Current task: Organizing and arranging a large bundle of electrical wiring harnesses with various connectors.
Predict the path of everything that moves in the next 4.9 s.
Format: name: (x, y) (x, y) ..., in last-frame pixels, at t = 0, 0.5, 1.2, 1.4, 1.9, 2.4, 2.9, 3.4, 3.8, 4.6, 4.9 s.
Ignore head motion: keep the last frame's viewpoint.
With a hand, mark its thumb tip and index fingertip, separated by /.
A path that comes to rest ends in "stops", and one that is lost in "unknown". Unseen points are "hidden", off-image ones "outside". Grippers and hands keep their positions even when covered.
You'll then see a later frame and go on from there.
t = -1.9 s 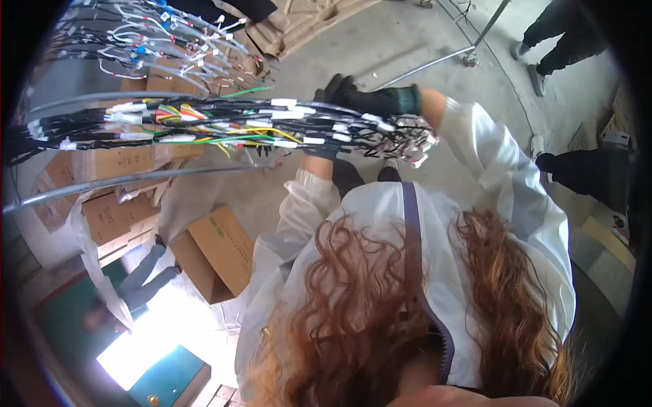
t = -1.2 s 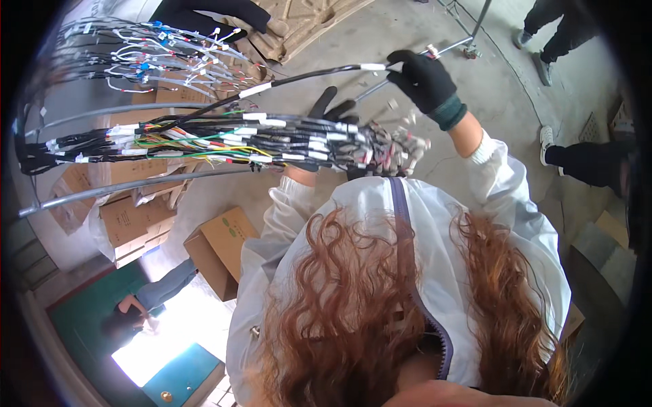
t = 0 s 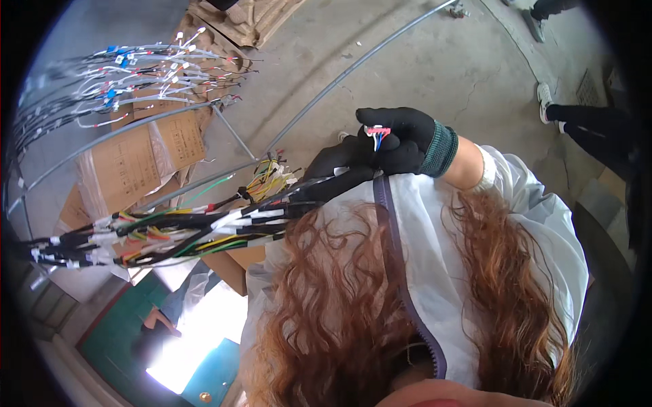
black wiring harness with white connectors: (270, 200) (270, 205) (268, 162) (277, 157) (260, 149) (267, 188) (279, 193) (267, 201) (270, 195) (266, 177) (261, 178)
left hand: (361, 159)/(370, 148) (359, 172)/(365, 162) (357, 128)/(356, 122) (366, 129)/(372, 125) (339, 93)/(351, 88) (356, 144)/(361, 135) (366, 173)/(367, 159) (364, 166)/(364, 167) (363, 163)/(351, 171) (324, 146)/(324, 154) (331, 142)/(333, 152)
right hand: (362, 105)/(394, 134) (361, 116)/(386, 143) (377, 138)/(372, 121) (400, 106)/(392, 87) (409, 165)/(406, 155) (442, 98)/(425, 110) (460, 104)/(462, 135) (432, 129)/(449, 116) (434, 131)/(456, 123) (481, 139)/(481, 68) (444, 155)/(465, 80)

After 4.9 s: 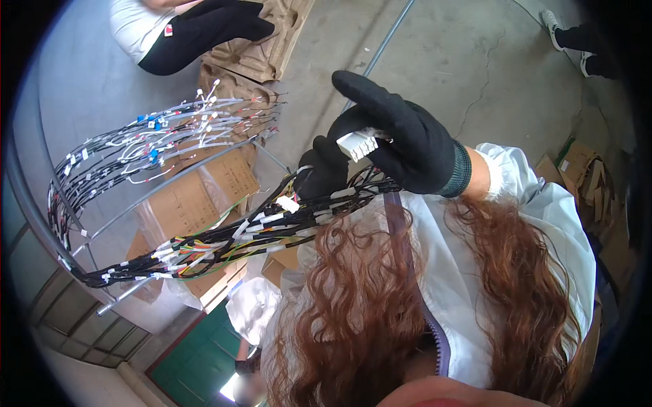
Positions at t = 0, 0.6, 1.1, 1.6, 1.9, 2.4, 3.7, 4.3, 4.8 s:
black wiring harness with white connectors: (270, 200) (266, 201) (262, 173) (259, 181) stops
black wiring harness with white connectors: hidden hidden hidden hidden (289, 184) (278, 172) (277, 186) (286, 177) (278, 181)
left hand: (322, 159)/(328, 166) (328, 150)/(335, 157) (308, 133)/(330, 131) (345, 149)/(358, 128) (334, 140)/(348, 122) (317, 139)/(343, 119) (302, 163)/(330, 148) (305, 163)/(334, 146) (308, 137)/(334, 125)
right hand: (374, 147)/(347, 80) (380, 148)/(358, 53) (406, 47)/(416, 15) (385, 103)/(377, 96) (382, 171)/(377, 155) (416, 113)/(404, 101) (412, 147)/(390, 152) (431, 134)/(400, 151) (432, 84)/(359, 123)

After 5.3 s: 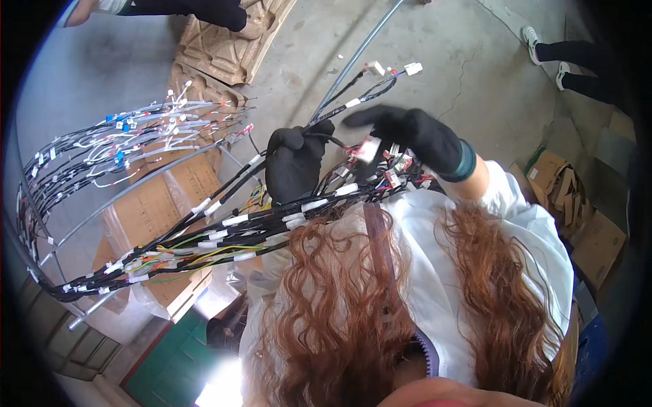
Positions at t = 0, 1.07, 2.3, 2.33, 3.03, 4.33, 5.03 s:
black wiring harness with white connectors: hidden hidden hidden hidden hidden (257, 167) (242, 158)
left hand: (280, 149)/(301, 141) (281, 162)/(300, 156) (270, 163)/(282, 169) (269, 165)/(282, 172) (276, 162)/(291, 165) (297, 165)/(312, 138) (257, 145)/(280, 123)
right hand: (422, 100)/(362, 113) (385, 112)/(367, 89) (429, 111)/(410, 90) (443, 118)/(420, 98) (448, 134)/(418, 113) (346, 144)/(332, 126) (398, 114)/(392, 127)

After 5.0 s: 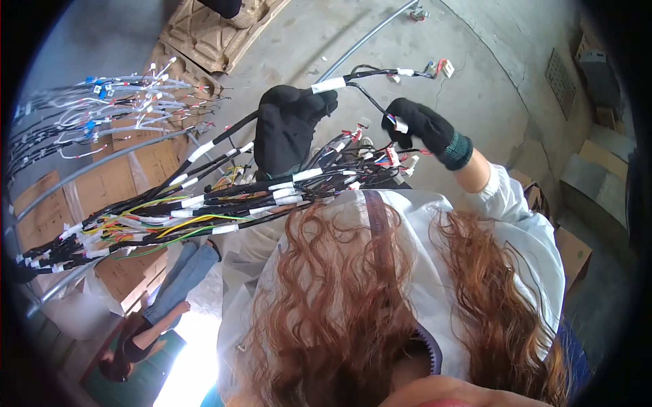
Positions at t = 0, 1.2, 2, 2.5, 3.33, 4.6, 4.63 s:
black wiring harness with white connectors: (239, 125) (246, 116) (246, 114) (243, 122) (277, 111) (255, 136) (253, 134)
left hand: (261, 111)/(293, 91) (243, 117)/(280, 90) (245, 113)/(273, 92) (241, 119)/(271, 94) (253, 120)/(279, 98) (239, 137)/(259, 121) (239, 137)/(257, 122)
right hand: (406, 105)/(393, 118) (423, 163)/(419, 134) (407, 132)/(399, 106) (411, 92)/(396, 91) (454, 132)/(425, 129) (454, 59)/(430, 43) (446, 57)/(426, 43)

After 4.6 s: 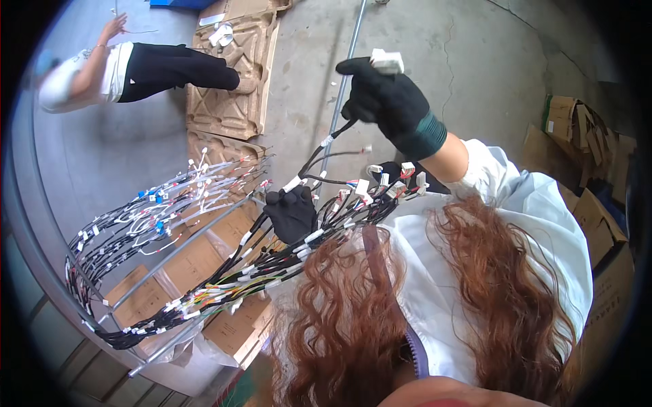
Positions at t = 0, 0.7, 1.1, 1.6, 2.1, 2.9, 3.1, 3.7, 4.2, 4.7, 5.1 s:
black wiring harness with white connectors: hidden hidden hidden hidden (266, 226) (266, 244) (264, 245) (267, 242) (260, 238) stops
left hand: (265, 212)/(270, 198) (266, 208)/(279, 195) (267, 207)/(285, 194) (265, 192)/(279, 172) (296, 184)/(309, 164) (317, 200)/(323, 192) (291, 216)/(310, 196) (294, 201)/(311, 182) (285, 201)/(298, 181) (276, 197)/(290, 173) (276, 200)/(289, 174)
right hand: (361, 78)/(341, 75) (342, 166)/(328, 152) (342, 137)/(335, 130) (343, 75)/(339, 58) (318, 154)/(314, 146) (329, 135)/(309, 122) (316, 139)/(316, 143) (325, 169)/(320, 155) (345, 128)/(345, 96) (351, 130)/(362, 157) (346, 132)/(351, 157)

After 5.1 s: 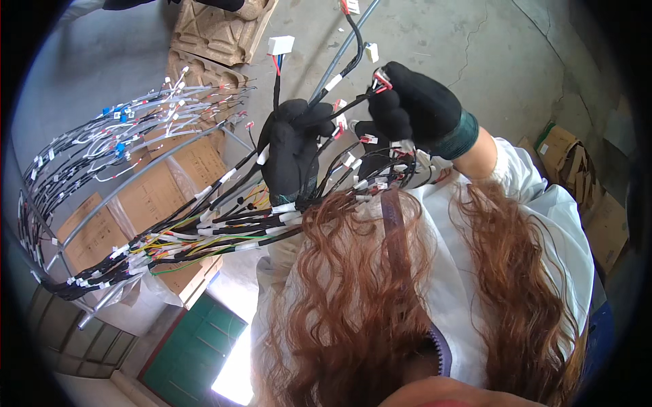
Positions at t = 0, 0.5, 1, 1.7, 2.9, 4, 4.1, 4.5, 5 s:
black wiring harness with white connectors: (242, 181) (232, 187) (242, 196) (235, 184) hidden hidden hidden hidden hidden
black wiring harness with white connectors: hidden hidden hidden hidden (227, 172) (222, 183) (220, 183) (222, 171) (221, 179)
left hand: (271, 133)/(296, 102) (257, 147)/(273, 123) (298, 155)/(307, 134) (313, 147)/(313, 128) (299, 134)/(294, 111) (268, 128)/(304, 119) (267, 126)/(303, 115) (274, 110)/(301, 103) (256, 117)/(278, 107)
right hand: (397, 70)/(394, 102) (383, 85)/(369, 74) (369, 117)/(334, 62) (353, 193)/(340, 134) (337, 104)/(338, 93) (345, 165)/(327, 159) (342, 164)/(324, 158) (338, 168)/(316, 156) (326, 84)/(281, 130)

